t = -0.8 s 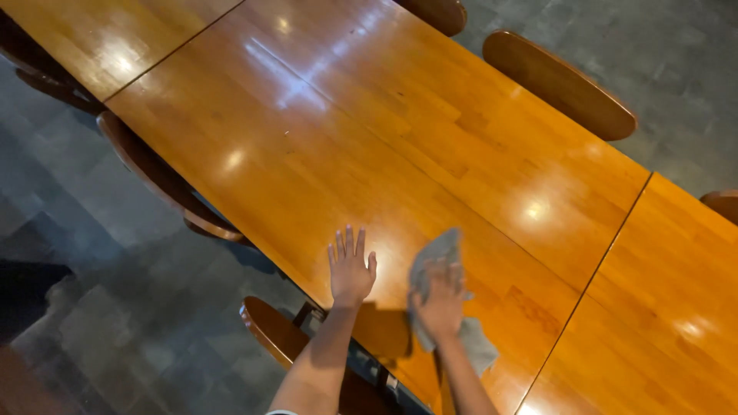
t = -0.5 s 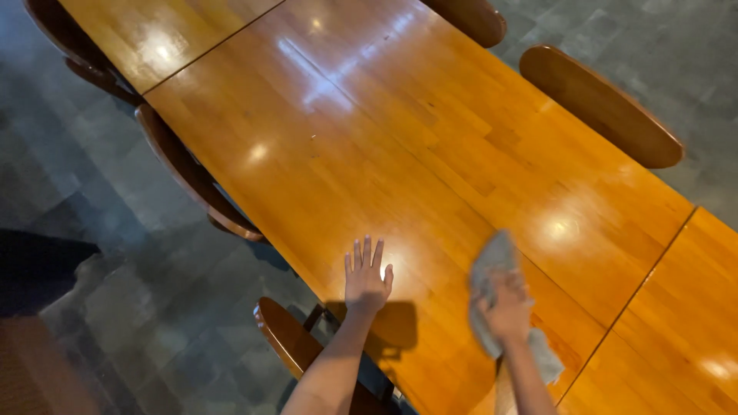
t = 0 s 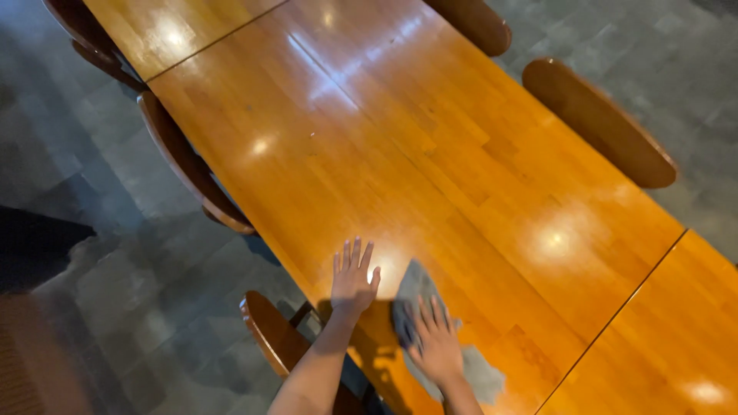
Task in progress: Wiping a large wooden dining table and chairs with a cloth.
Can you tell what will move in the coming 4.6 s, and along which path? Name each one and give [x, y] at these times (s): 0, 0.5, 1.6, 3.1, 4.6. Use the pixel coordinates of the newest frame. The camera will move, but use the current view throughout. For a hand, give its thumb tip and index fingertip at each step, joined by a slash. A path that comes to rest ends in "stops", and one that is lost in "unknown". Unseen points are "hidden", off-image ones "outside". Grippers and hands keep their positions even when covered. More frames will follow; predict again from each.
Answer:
gray cleaning cloth: [436, 334] [493, 242] [566, 270] [428, 303] [636, 314]
left hand: [377, 268]/[370, 241] [368, 261]/[362, 235] [370, 209]/[341, 189] [372, 217]/[358, 200] [486, 281]/[467, 242]
right hand: [407, 338]/[412, 305] [469, 227]/[492, 208] [548, 255]/[576, 241] [399, 309]/[404, 278] [619, 285]/[653, 291]

